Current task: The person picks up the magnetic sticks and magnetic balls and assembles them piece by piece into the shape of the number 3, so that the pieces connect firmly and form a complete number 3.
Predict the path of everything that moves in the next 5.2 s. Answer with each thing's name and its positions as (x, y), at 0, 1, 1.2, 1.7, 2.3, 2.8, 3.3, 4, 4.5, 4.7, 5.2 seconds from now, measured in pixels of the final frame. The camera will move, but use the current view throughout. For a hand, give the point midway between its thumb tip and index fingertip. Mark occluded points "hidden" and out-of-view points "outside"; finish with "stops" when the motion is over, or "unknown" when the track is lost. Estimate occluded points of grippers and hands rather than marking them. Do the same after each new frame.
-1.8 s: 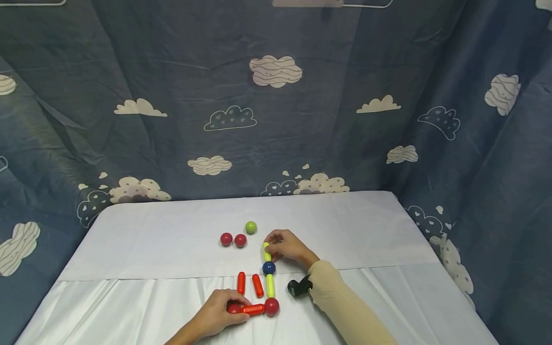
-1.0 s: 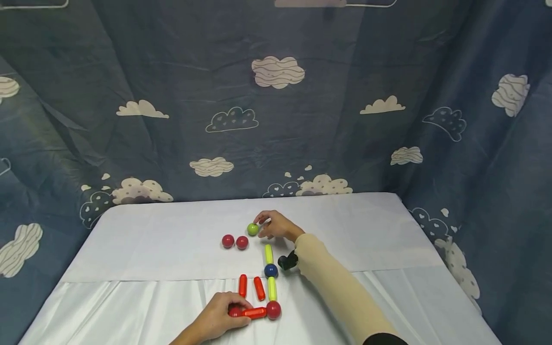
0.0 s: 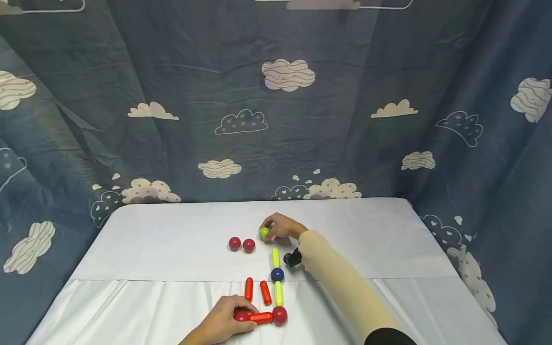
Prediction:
green magnetic ball: (265, 234) (272, 240) (274, 240) stops
left hand: (267, 319) (268, 319) (268, 318) (268, 318) (268, 318) (268, 318) (268, 318) (268, 319) (267, 316) (263, 308) (257, 285)
right hand: (271, 234) (279, 236) (280, 237) (282, 239) (280, 240) (281, 239) (289, 245) (284, 255) stops

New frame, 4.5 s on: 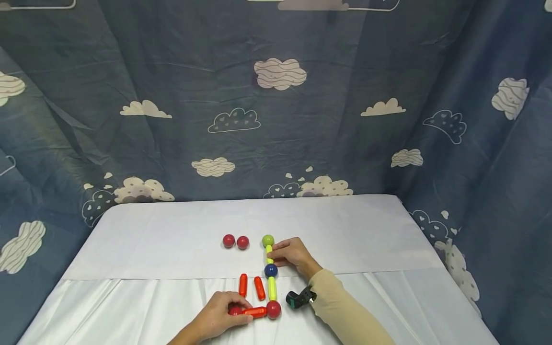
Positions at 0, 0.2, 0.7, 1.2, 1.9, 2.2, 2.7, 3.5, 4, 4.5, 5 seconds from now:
red magnetic stick: (243, 285) (243, 285) (243, 285) (243, 285) (244, 256) (247, 234) (250, 227) (252, 235) (254, 240) stops
left hand: (261, 311) (257, 302) (251, 281) (253, 283) (254, 256) (258, 235) (260, 228) (261, 237) stops

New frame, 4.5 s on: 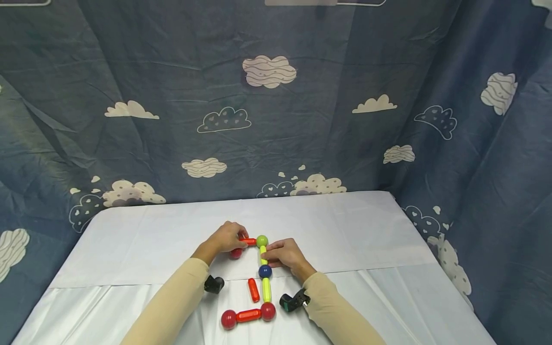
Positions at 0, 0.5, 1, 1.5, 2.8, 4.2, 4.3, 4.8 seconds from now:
red magnetic ball: (235, 253) (235, 253) (235, 251) (232, 247) stops
left hand: (256, 242) (253, 241) (246, 251) (242, 246) (248, 245) (247, 243) (248, 242) (248, 248)

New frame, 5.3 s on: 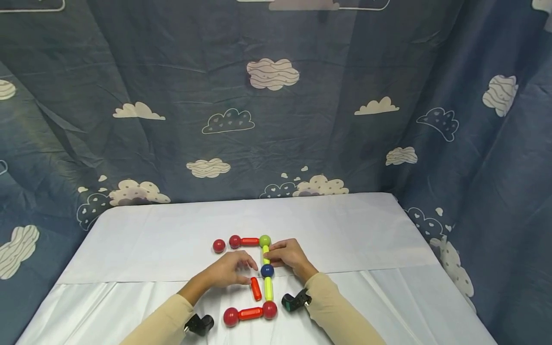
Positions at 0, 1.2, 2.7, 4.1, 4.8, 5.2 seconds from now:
red magnetic stick: (256, 288) (251, 286) (250, 272) stops
left hand: (261, 275) (258, 285) (254, 270) (233, 243) (229, 244) (229, 253)

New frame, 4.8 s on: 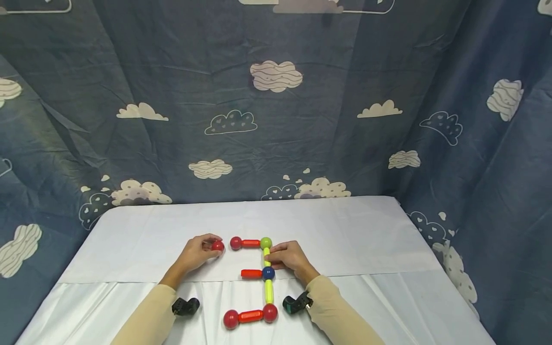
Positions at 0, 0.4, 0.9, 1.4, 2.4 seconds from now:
red magnetic ball: (218, 247) (220, 256) (227, 267) (231, 272) (233, 276)
left hand: (230, 246) (230, 254) (237, 266) (241, 270) (244, 274)

